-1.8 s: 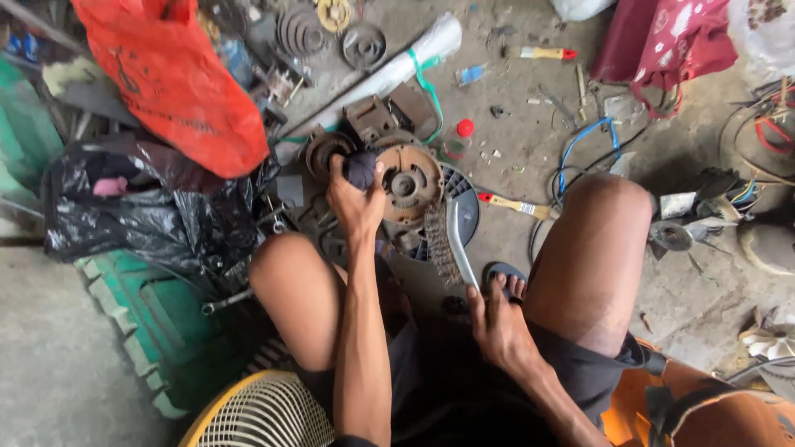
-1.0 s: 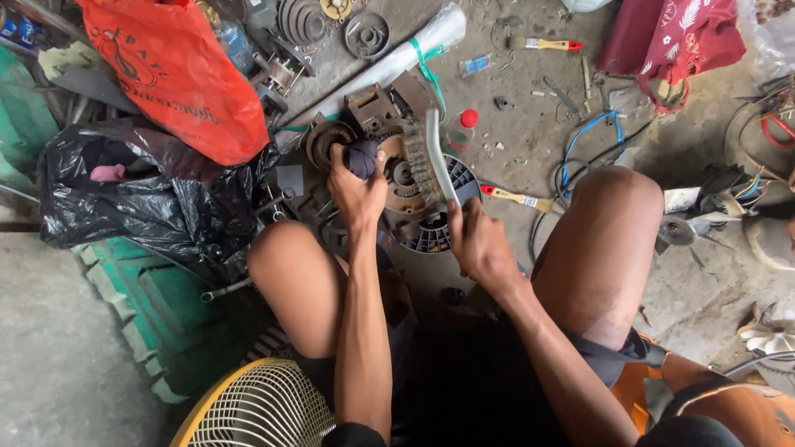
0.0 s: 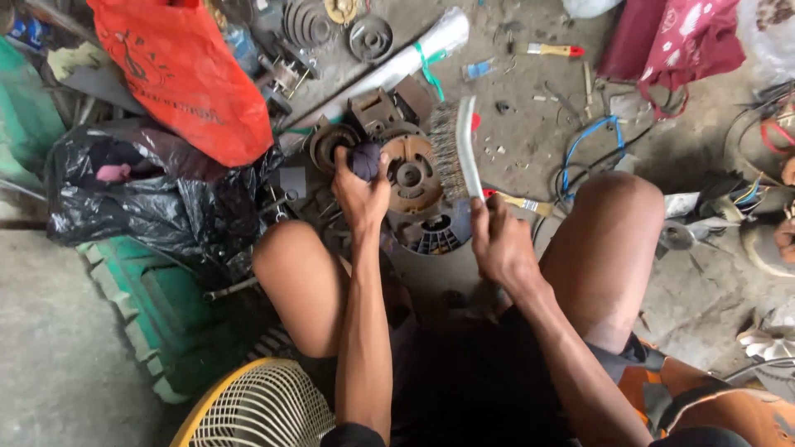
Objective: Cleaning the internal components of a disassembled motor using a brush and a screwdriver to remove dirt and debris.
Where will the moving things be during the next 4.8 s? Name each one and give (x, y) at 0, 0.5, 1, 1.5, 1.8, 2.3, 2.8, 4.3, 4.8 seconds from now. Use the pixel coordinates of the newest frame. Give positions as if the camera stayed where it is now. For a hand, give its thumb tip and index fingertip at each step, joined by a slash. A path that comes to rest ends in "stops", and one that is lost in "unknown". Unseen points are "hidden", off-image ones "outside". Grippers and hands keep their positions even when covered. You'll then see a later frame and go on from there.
wire brush with yellow handle: (468, 169) (457, 160) (454, 171) (445, 174) (458, 236) (456, 232) (485, 211) (470, 227) (461, 224)
left hand: (386, 158)/(361, 154) (385, 160)/(364, 157) (384, 158)/(363, 157) (382, 161)/(362, 161) (383, 162)/(363, 162) (381, 163)/(359, 162) (381, 162)/(364, 159) (374, 188)/(358, 158) (377, 171)/(366, 164)
right hand: (472, 205)/(480, 215) (464, 191)/(475, 211) (459, 201)/(466, 218) (460, 204)/(467, 222) (469, 272)/(483, 278) (465, 264)/(477, 276) (486, 244)/(492, 255) (478, 267)/(493, 270) (470, 260)/(483, 269)

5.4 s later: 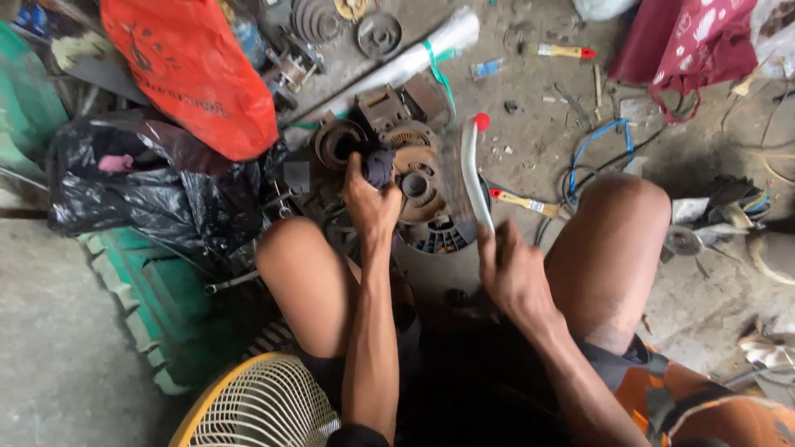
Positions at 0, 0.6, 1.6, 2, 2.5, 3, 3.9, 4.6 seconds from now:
wire brush with yellow handle: (475, 196) (467, 165) (480, 178) (473, 198) (471, 204) (467, 202) (485, 225) (469, 207)
right hand: (482, 233)/(492, 246) (470, 198)/(481, 214) (485, 213)/(491, 224) (483, 232)/(495, 246) (480, 238)/(490, 253) (474, 236)/(486, 250) (490, 261)/(499, 275) (480, 243)/(490, 252)

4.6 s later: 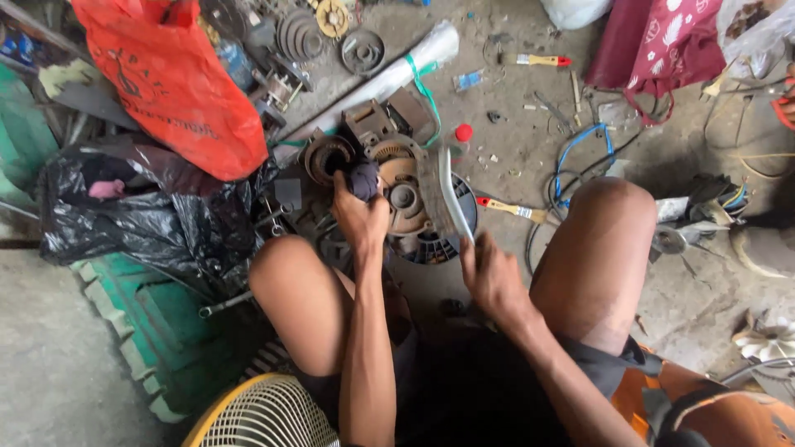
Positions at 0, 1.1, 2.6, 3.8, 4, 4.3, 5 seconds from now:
wire brush with yellow handle: (455, 214) (470, 266) (526, 260) (524, 256) (525, 254) (513, 256) (493, 259)
dark purple rag: (363, 179) (364, 180) (423, 192) (448, 204) (445, 222) (353, 209) (352, 185)
left hand: (378, 180)/(357, 175) (375, 197)/(350, 171) (418, 234)/(417, 185) (437, 240)/(448, 215) (440, 252)/(445, 231) (361, 213)/(350, 206) (371, 180)/(342, 181)
right hand: (467, 248)/(477, 256) (480, 302)/(489, 292) (522, 289)/(502, 297) (523, 286)/(503, 297) (524, 284)/(505, 298) (514, 286)/(501, 302) (492, 294)/(501, 286)

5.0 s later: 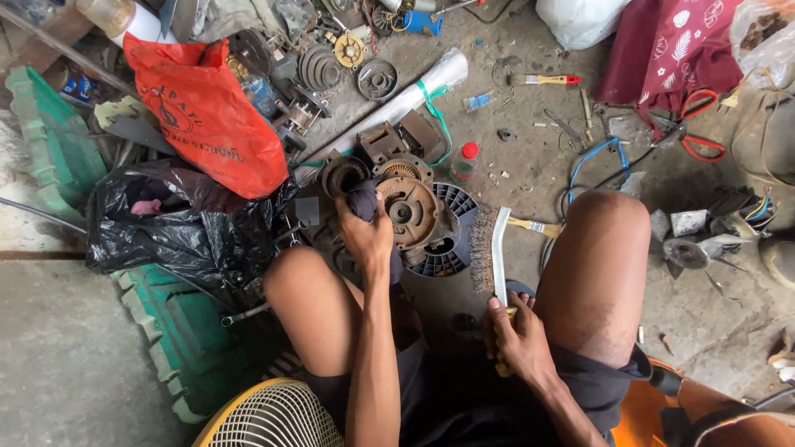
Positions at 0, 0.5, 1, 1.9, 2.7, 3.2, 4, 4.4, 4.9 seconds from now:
wire brush with yellow handle: (497, 271) (443, 212) (444, 205) (476, 265) (450, 220) (451, 203) (476, 272) (464, 221) (457, 201)
left hand: (379, 197)/(354, 199) (384, 203)/(370, 206) (389, 197)/(374, 198) (392, 199)/(371, 195) (389, 197)/(371, 196) (390, 198)/(372, 197) (394, 201)/(379, 199) (392, 201)/(374, 197) (394, 198)/(373, 194)
right hand: (494, 304)/(507, 298) (452, 238)/(466, 246) (451, 232)/(469, 244) (483, 299)/(500, 310) (453, 252)/(474, 260) (449, 234)/(473, 245) (480, 303)/(501, 312) (462, 254)/(487, 264) (464, 218)/(459, 249)

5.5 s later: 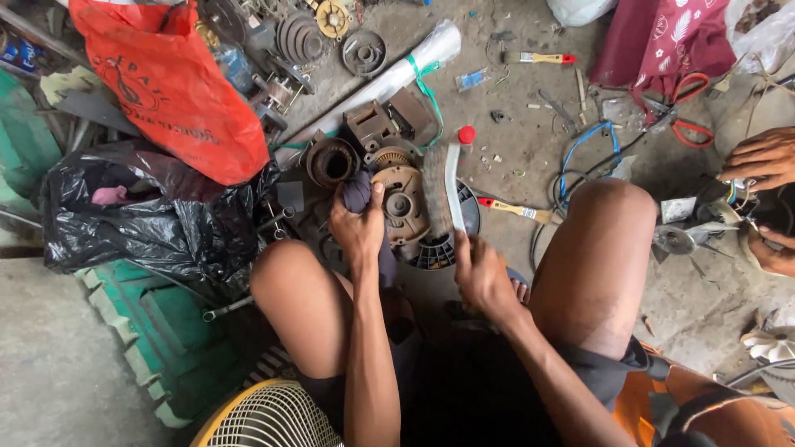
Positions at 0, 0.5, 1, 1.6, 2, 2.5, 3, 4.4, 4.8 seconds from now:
wire brush with yellow handle: (453, 209) (457, 182) (476, 179) (464, 187) (486, 221) (477, 246) (479, 259) (446, 192) (472, 261)
dark purple rag: (358, 194) (360, 185) (364, 183) (364, 178) stops
right hand: (446, 237)/(454, 250) (466, 201)/(464, 221) (478, 212)/(485, 230) (458, 225)/(481, 232) (479, 260)/(500, 265) (484, 291)/(509, 294) (490, 297)/(500, 291) (481, 222)/(474, 207) (490, 303)/(505, 297)

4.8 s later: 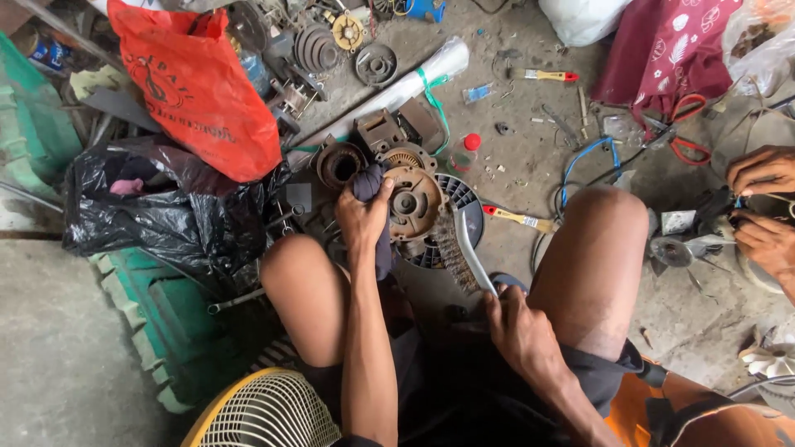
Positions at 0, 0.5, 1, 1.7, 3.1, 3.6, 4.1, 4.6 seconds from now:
wire brush with yellow handle: (472, 263) (466, 256) (460, 244) (478, 268) (464, 206) (461, 210) (521, 253) (517, 251)
dark purple rag: (368, 184) (362, 188) (364, 190) (364, 186) (368, 180) (369, 182) (395, 173) (435, 208)
left hand: (392, 180)/(375, 197) (386, 187)/(379, 180) (389, 183)/(375, 184) (382, 190)/(370, 190) (391, 177)/(355, 184) (385, 186)/(365, 183) (406, 213)/(397, 166) (435, 231)/(431, 218)
right hand: (489, 304)/(504, 298) (495, 290)/(509, 277) (470, 287)/(488, 277) (496, 310)/(493, 332) (471, 248)/(487, 252) (462, 253)/(481, 259) (513, 295)/(498, 295) (513, 291)/(497, 291)

